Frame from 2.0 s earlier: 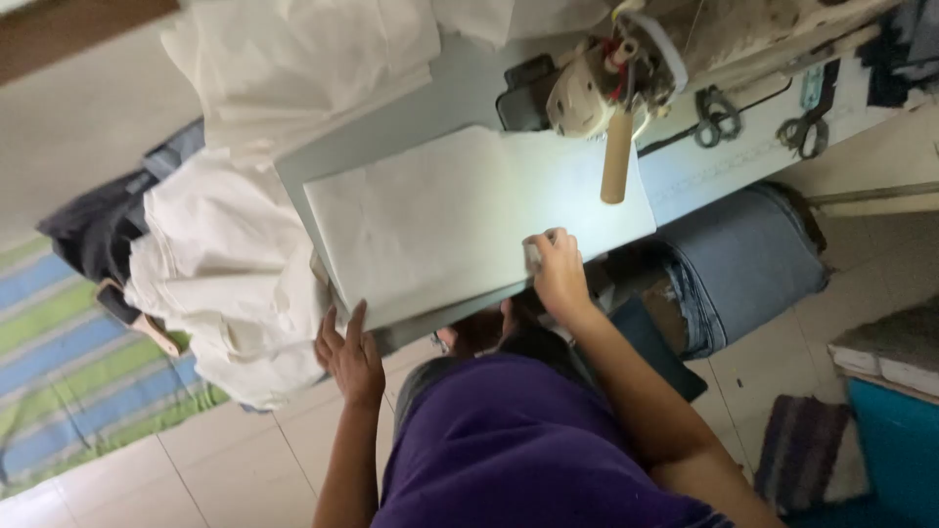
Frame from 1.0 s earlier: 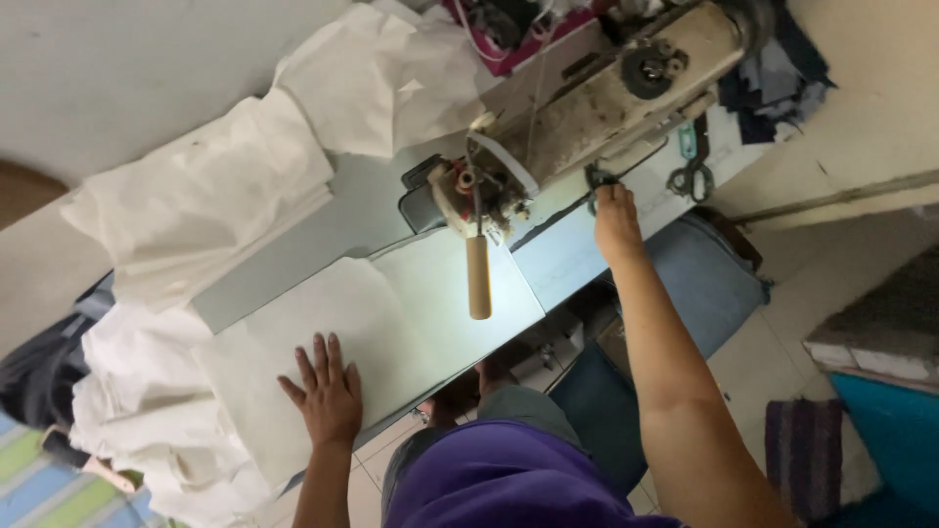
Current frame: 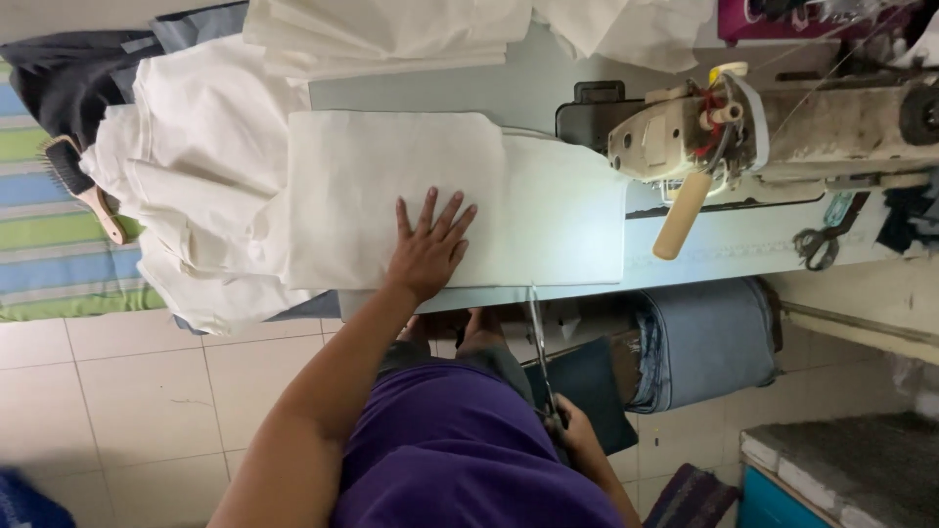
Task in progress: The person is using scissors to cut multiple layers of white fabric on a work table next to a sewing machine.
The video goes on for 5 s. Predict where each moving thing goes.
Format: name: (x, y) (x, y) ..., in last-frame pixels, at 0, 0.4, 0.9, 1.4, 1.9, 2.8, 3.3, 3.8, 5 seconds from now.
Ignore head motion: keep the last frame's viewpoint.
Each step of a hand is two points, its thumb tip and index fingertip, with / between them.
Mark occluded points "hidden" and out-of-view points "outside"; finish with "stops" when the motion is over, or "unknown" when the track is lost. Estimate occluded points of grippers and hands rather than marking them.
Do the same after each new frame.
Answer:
folded white fabric piece: (396, 201) (394, 205) (389, 210) (381, 212) (378, 210) (391, 213) (391, 213) (493, 164) (485, 169)
large gray-handled scissors: (544, 370) (504, 335) (500, 308) (499, 275) (496, 253) (588, 308) (603, 337) (606, 336) (550, 320)
wide white fabric offcut: (563, 213) (563, 213) (563, 213) (563, 213) (563, 213) (567, 230) outside (626, 2) (626, 2)
left hand: (466, 243)/(475, 207) (474, 256)/(476, 213) (479, 277)/(474, 221) (479, 280)/(465, 217) (478, 281)/(463, 216) (529, 218)/(537, 202) (575, 67)/(581, 17) (530, 218)/(549, 181) (486, 221)/(483, 181)
right hand: (544, 419)/(544, 417) (496, 380)/(500, 385) (484, 343)/(495, 354) (481, 313)/(497, 328) (477, 284)/(492, 300) (563, 351)/(570, 359) (575, 377)/(596, 389) (580, 371)/(597, 384) (537, 364)/(553, 374)

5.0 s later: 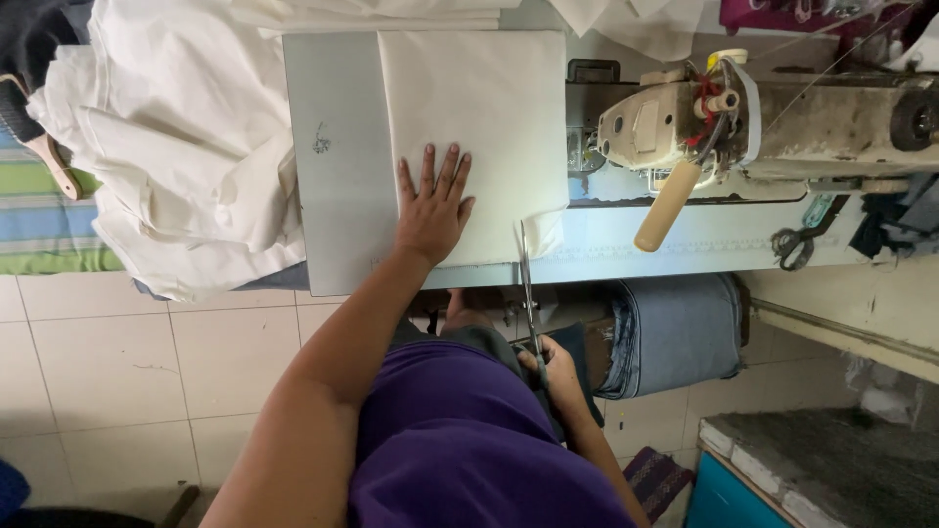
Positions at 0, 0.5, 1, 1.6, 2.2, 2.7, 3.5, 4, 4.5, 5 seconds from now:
folded white fabric piece: (472, 144) (476, 151) (479, 159) (477, 170) (472, 175) (464, 185) (449, 188) stops
large gray-handled scissors: (530, 305) (528, 307) (528, 305) (524, 287) (522, 264) (515, 270) (510, 228) (507, 213) (506, 194) (510, 174)
left hand: (470, 199)/(470, 157) (496, 228)/(493, 186) (513, 270)/(493, 195) (510, 283)/(492, 206) (500, 239)/(488, 189) (483, 205)/(476, 173) (484, 183)/(477, 139) stops
right hand: (513, 349)/(529, 359) (513, 359)/(525, 362) (508, 354)/(523, 358) (509, 330)/(518, 335) (510, 304)/(518, 317) (498, 318)/(510, 326) (491, 267)/(503, 285) (494, 249)/(502, 268) (492, 226)/(502, 247) (498, 205)/(502, 227)

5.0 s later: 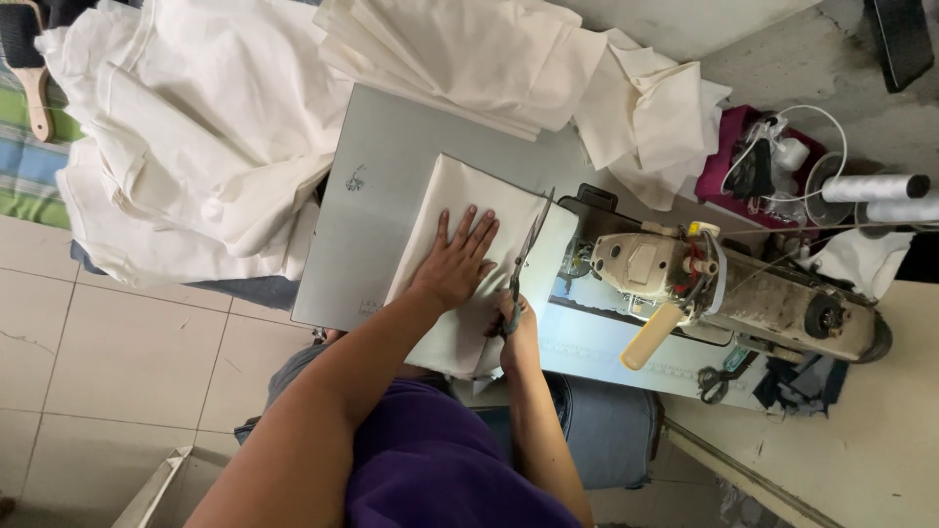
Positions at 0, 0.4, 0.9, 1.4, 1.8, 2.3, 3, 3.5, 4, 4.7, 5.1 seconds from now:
folded white fabric piece: (469, 267) (465, 264) (447, 234) (441, 246) (453, 247) (445, 247) (445, 257) (439, 269) (381, 240) (482, 42) (493, 40)
large gray-handled scissors: (519, 264) (520, 281) (565, 418) (538, 422) (522, 390) (534, 375) (544, 370) (549, 350) (590, 371) (653, 362) hidden
narrow white fabric strip: (547, 267) (555, 274) (640, 366) hidden hidden hidden hidden hidden hidden hidden hidden
left hand: (496, 266)/(498, 223) (494, 265)/(499, 222) (435, 217)/(429, 205) (450, 310)/(464, 287) (475, 290)/(474, 265) (455, 281)/(468, 243) (483, 289)/(497, 253) (478, 307)/(492, 271) (413, 266)/(435, 240) (512, 67)/(504, 37) (214, 147)/(204, 128)
right hand: (503, 288)/(499, 307) (491, 310)/(499, 327) (521, 442)/(522, 440) (513, 475)/(487, 430) (507, 427)/(474, 419) (525, 419)/(484, 407) (516, 409)/(490, 404) (526, 386)/(495, 382) (542, 393)/(543, 378) (620, 370)/(621, 370) (657, 313)/(654, 334)

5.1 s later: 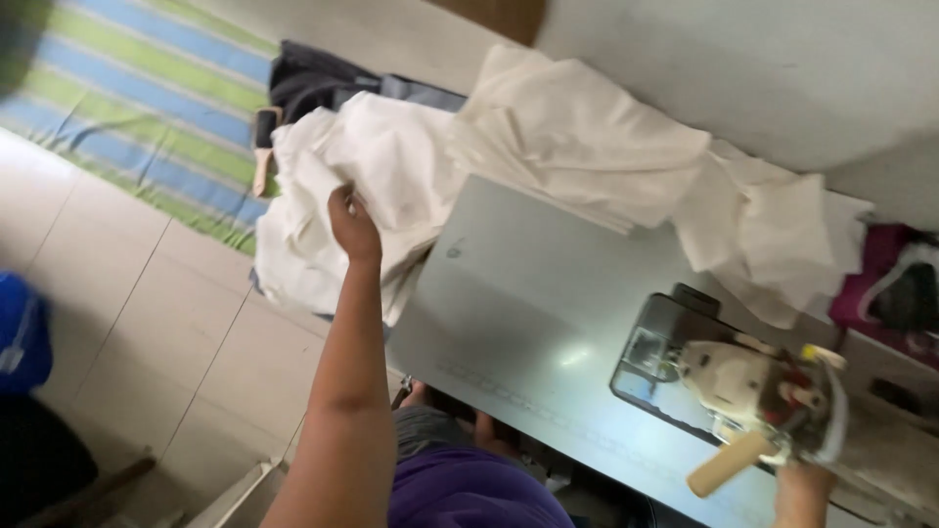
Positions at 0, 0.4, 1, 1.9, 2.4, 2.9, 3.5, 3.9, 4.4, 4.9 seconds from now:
large white fabric sheet: (367, 183) (382, 191) (385, 197) (385, 194) (395, 185) (477, 264) (557, 208) (520, 240) (482, 289) (512, 338)
left hand: (350, 200)/(347, 186) (367, 270)/(369, 279) (345, 240)/(342, 246) (333, 220)/(325, 227) (469, 222)/(462, 181) (434, 394)/(471, 380) (367, 216)/(385, 194) (267, 185)/(291, 190) (322, 271)/(352, 276) (361, 260)/(373, 246)
right hand: (762, 437)/(757, 464) (600, 419)/(624, 410) (556, 370)/(555, 363) (560, 376)/(560, 365) (560, 382)/(589, 368) (488, 425)/(504, 375) (743, 251)/(782, 240) (613, 469)/(602, 442) (563, 360)/(562, 351) (658, 426)/(650, 421)

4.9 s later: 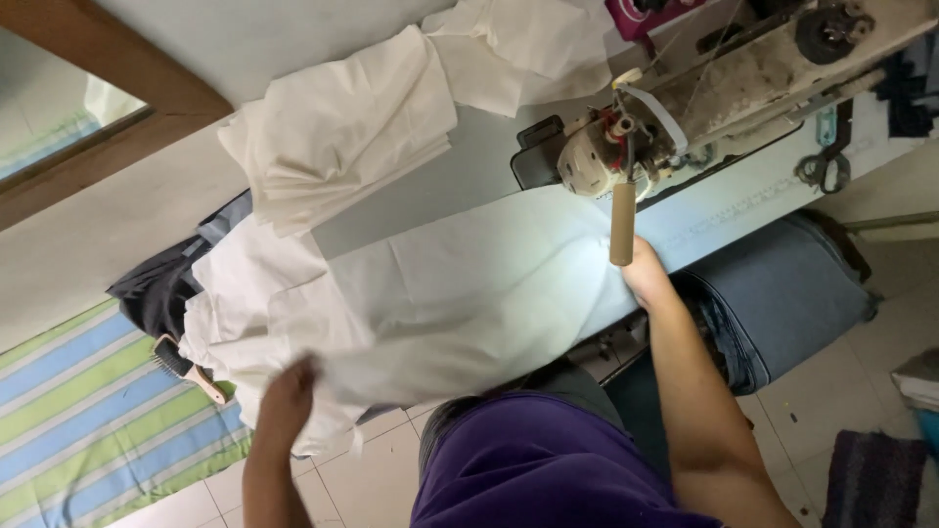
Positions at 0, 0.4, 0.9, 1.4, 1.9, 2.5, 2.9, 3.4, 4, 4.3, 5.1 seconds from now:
large white fabric sheet: (462, 301) (493, 290) (497, 285) (498, 279) (497, 276) (482, 279) (495, 274) (505, 270) (557, 263) (604, 242) (565, 255)
left hand: (312, 373)/(312, 354) (373, 298)/(354, 277) (380, 276)/(357, 261) (368, 251)/(355, 263) (380, 244)/(360, 265) (474, 278)/(472, 245) (491, 290)/(475, 245) (490, 299)/(471, 255) (514, 306)/(503, 271) (407, 297)/(390, 268) (395, 361)/(391, 363)
right hand: (606, 241)/(600, 244) (642, 234)/(642, 240) (672, 209)/(664, 220) (664, 200)/(668, 208) (668, 199)/(674, 207) (641, 199)/(650, 203) (643, 282)/(666, 243) (543, 262)/(544, 231) (509, 277)/(508, 246) (587, 246)/(589, 216) (582, 244)/(587, 210)

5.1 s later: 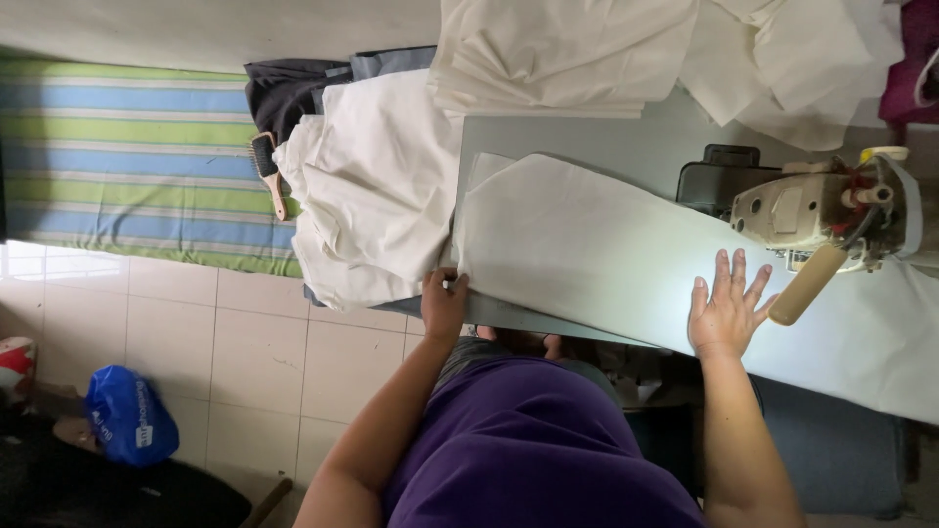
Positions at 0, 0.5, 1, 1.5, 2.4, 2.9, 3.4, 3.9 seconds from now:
large white fabric sheet: (682, 279) (697, 281) (700, 275) (603, 267) (621, 252) (613, 253) stops
left hand: (466, 275)/(459, 274) (439, 265)/(443, 264) (460, 173)/(441, 147) (382, 210)/(370, 214) (582, 336)/(606, 323) (581, 370)/(595, 354) (554, 348)/(557, 336) (518, 341)/(519, 330)
right hand: (703, 280)/(725, 253) (703, 281)/(724, 256) (704, 280)/(726, 255) (595, 265)/(611, 232) (657, 253)/(619, 255) (627, 281)/(649, 258) (636, 310)/(660, 297) (630, 310)/(635, 298)

